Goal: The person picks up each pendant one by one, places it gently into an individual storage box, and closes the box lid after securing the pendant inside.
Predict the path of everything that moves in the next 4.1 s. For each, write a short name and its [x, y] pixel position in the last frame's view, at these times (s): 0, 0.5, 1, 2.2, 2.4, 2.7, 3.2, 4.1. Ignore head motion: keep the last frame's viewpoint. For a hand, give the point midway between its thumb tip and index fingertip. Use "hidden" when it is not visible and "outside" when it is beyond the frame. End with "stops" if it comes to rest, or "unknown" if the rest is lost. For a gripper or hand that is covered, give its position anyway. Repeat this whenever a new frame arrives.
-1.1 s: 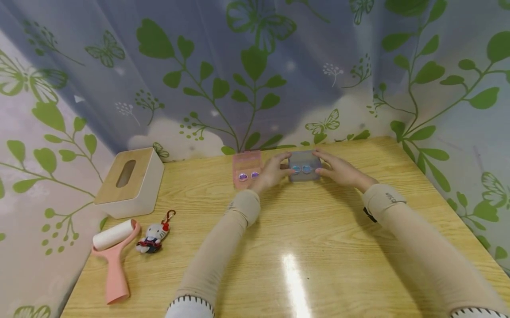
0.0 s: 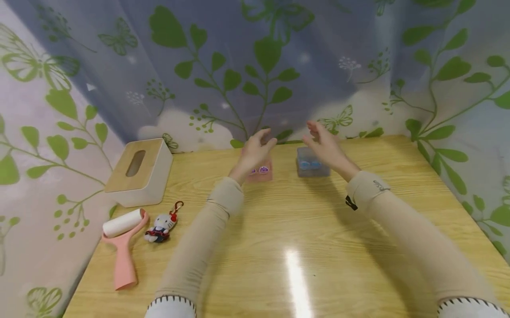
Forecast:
left hand: [273, 137] [245, 141] [242, 143] [243, 140] [240, 141] [241, 144] [244, 148] [247, 163]
right hand: [302, 131] [270, 136] [264, 141] [264, 135] [262, 136] [265, 137] [263, 147] [263, 160]

